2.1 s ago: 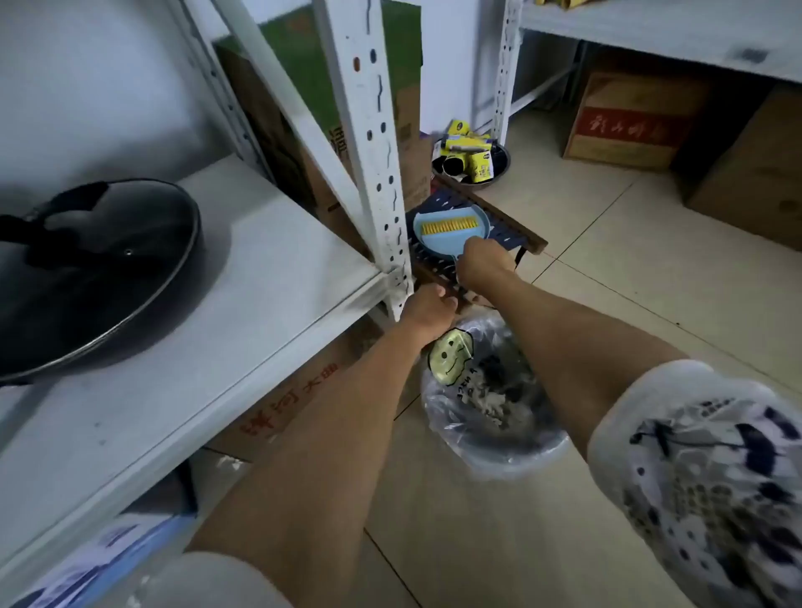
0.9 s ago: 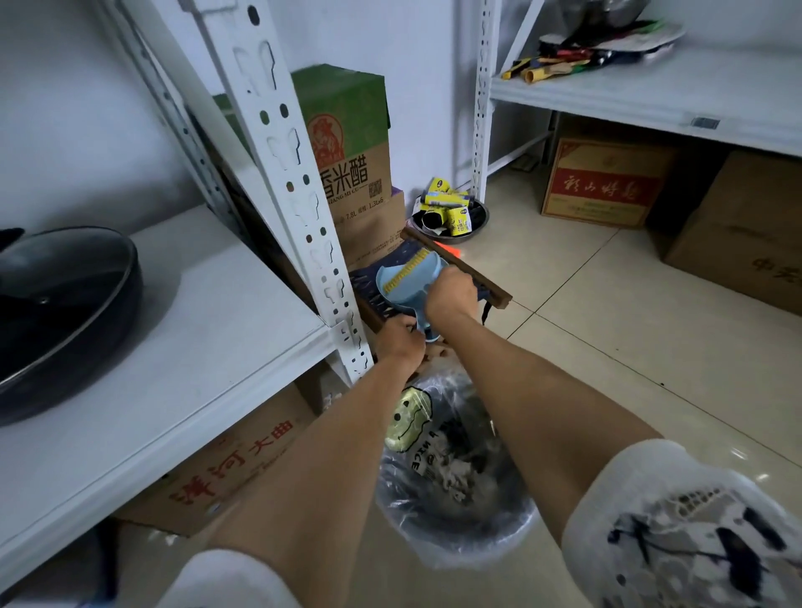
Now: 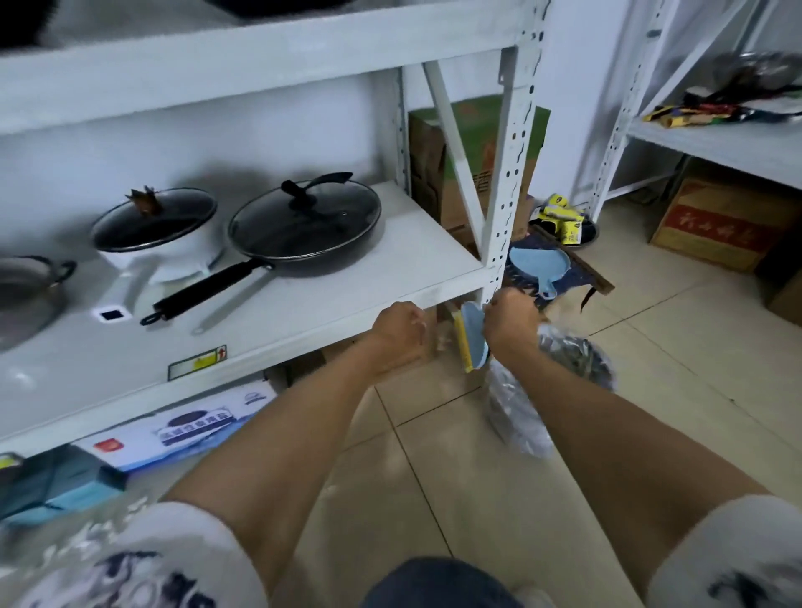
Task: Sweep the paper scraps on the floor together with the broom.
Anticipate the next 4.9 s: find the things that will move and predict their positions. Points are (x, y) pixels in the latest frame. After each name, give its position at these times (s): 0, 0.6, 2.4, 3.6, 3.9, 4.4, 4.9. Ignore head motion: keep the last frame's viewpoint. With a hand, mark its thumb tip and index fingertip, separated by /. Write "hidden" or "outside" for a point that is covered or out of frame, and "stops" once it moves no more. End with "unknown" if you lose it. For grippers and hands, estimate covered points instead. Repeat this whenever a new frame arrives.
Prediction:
small blue hand broom with yellow bristles: (471, 336) (280, 412) hidden (286, 426) (292, 436) (279, 440) (194, 472)
left hand: (418, 329)/(423, 326) (204, 387)/(205, 376) (233, 353)/(234, 337) (233, 355)/(234, 340) (233, 355)/(234, 340) (233, 367)/(233, 344) (21, 405)/(18, 380)
right hand: (498, 307)/(497, 312) (305, 377)/(310, 377) (298, 385)/(297, 378) (321, 445)/(317, 435) (307, 438)/(306, 434) (292, 415)/(286, 417) (197, 439)/(199, 436)

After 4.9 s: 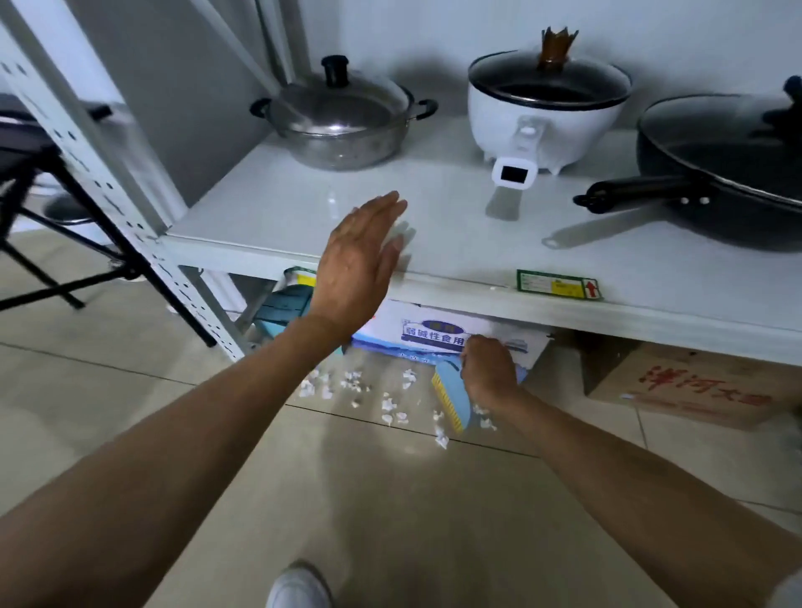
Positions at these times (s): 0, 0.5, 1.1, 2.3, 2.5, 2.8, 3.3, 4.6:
small blue hand broom with yellow bristles: (452, 395) (315, 382) hidden (314, 377) (356, 379) (420, 412) (414, 384) (441, 437)
left hand: (394, 236)/(398, 205) (288, 251)/(294, 237) (278, 252)/(289, 239) (291, 255)/(290, 240) (290, 253)/(290, 240) (290, 253)/(291, 241) (286, 251)/(291, 240) (520, 281)/(516, 262)
right hand: (471, 362)/(470, 359) (339, 362)/(339, 369) (282, 368)/(282, 369) (331, 375)/(341, 369) (373, 381)/(386, 377) (428, 420)/(446, 421) (426, 387)/(441, 388) (469, 430)/(467, 425)

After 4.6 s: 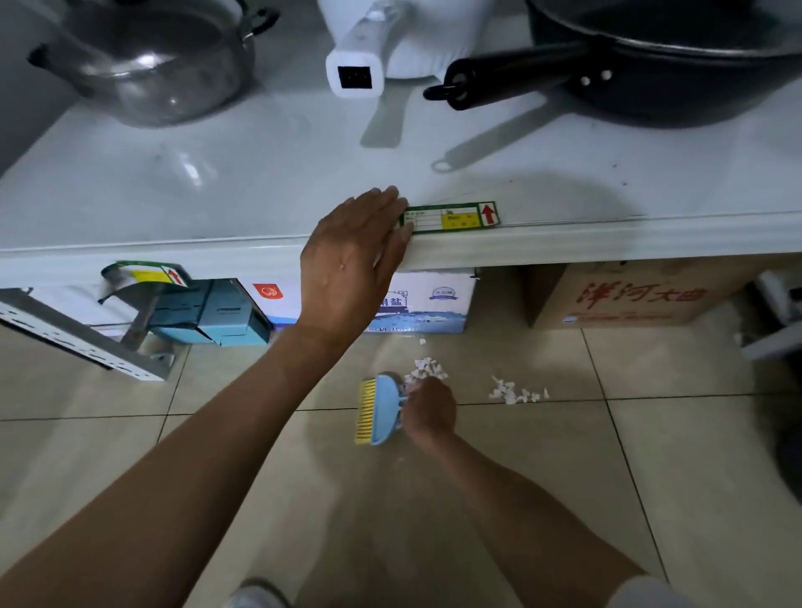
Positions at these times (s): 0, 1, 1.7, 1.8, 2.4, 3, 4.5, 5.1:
small blue hand broom with yellow bristles: (381, 410) (444, 363) (459, 415) (459, 428) (579, 399) (563, 365) (619, 378) (673, 412)
left hand: (401, 221)/(398, 198) (396, 219)/(398, 199) (396, 219)/(403, 201) (396, 221)/(402, 201) (404, 217)/(410, 196) (661, 250)/(662, 205) (740, 214)/(737, 190) (746, 215)/(737, 192)
right hand: (408, 396)/(408, 390) (470, 358)/(481, 355) (487, 412)/(487, 400) (486, 417)/(484, 407) (611, 396)/(614, 385) (594, 364)/(601, 361) (647, 383)/(652, 380) (691, 429)/(693, 429)

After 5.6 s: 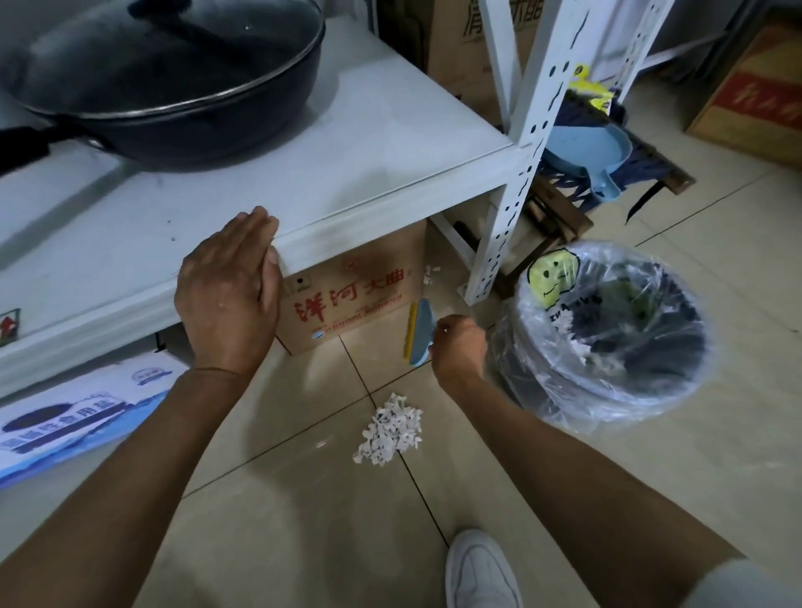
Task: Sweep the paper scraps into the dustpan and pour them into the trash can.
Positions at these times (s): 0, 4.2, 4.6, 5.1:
small blue hand broom with yellow bristles: (420, 332) (437, 323) (410, 381) (416, 386)
left hand: (264, 243)/(266, 215) (441, 348)/(446, 343) (418, 407)/(419, 405) (394, 392)/(406, 384)
right hand: (443, 336)/(433, 337) (483, 233)/(515, 197) (474, 233)/(511, 199) (433, 303)/(424, 286)

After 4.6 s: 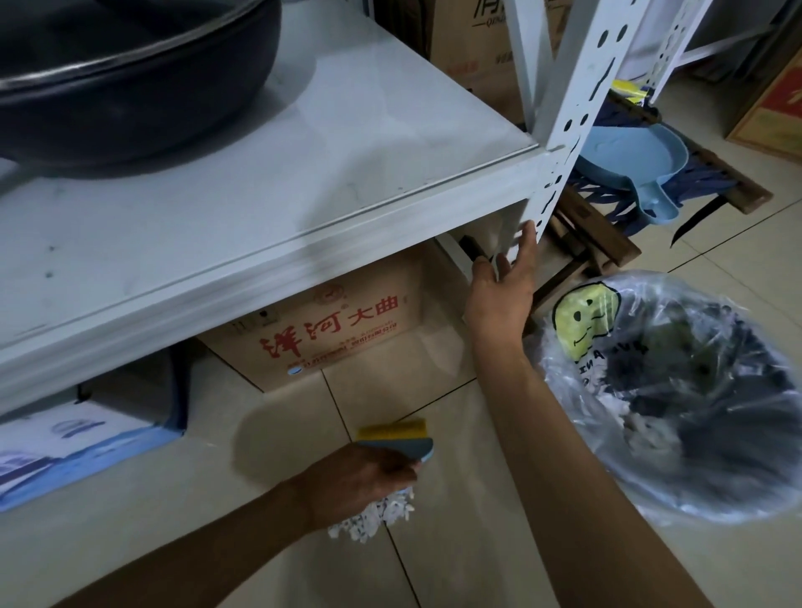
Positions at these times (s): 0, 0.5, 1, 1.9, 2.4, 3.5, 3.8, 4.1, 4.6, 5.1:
small blue hand broom with yellow bristles: (399, 443) (404, 454) (377, 432) (325, 485) (384, 480) (343, 507) (376, 477) (395, 450) (389, 472) (390, 454)
left hand: (406, 481)/(409, 473) (374, 464)/(391, 454) (379, 436)/(389, 430) (321, 570)/(320, 532) outside/(298, 542) (300, 499)/(301, 513) (267, 520)/(278, 525) (282, 532)/(285, 529) (313, 572)/(270, 496) (318, 595)/(260, 501)
right hand: (482, 261)/(531, 218) (427, 348)/(417, 325) (371, 433)/(389, 425) (349, 559)/(342, 538) (382, 522)/(383, 490) (349, 520)/(347, 492) (382, 494)/(386, 491) (391, 471)/(395, 474) (385, 508)/(392, 513) (326, 582)/(355, 499)

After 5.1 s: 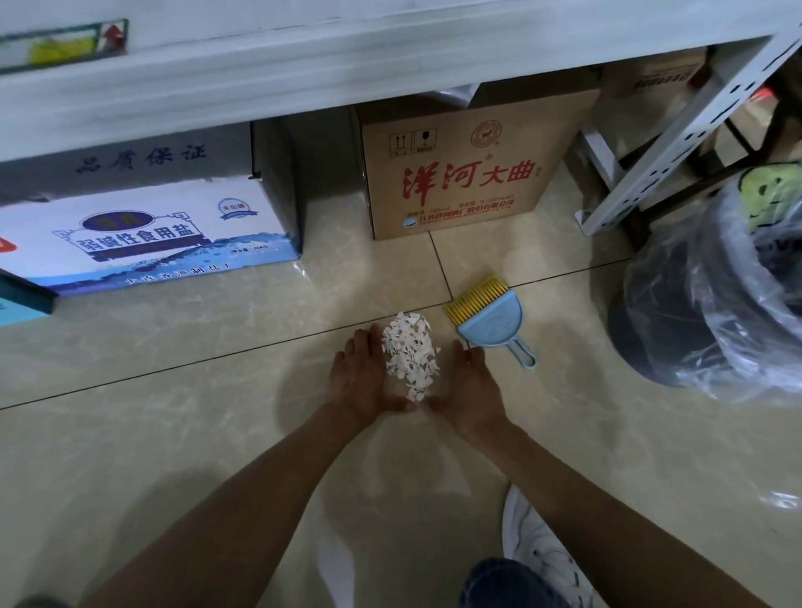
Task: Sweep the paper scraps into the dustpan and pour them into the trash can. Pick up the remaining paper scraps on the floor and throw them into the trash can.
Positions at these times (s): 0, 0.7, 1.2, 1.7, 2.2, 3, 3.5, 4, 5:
bunch of white paper scraps: (411, 355) (407, 341) (412, 345) (420, 345) (422, 331) (533, 230) outside (759, 302) (759, 302)
left hand: (416, 403)/(372, 321) (415, 388)/(373, 302) (415, 376)/(403, 322) (416, 352)/(416, 343) (418, 343)/(420, 349) (530, 241)/(539, 232) outside outside (460, 284)/(476, 287)
right hand: (423, 394)/(454, 341) (430, 367)/(416, 284) (423, 377)/(411, 320) (433, 358)/(424, 352) (428, 338)/(431, 338) (533, 239)/(541, 245) outside outside (561, 288)/(536, 279)

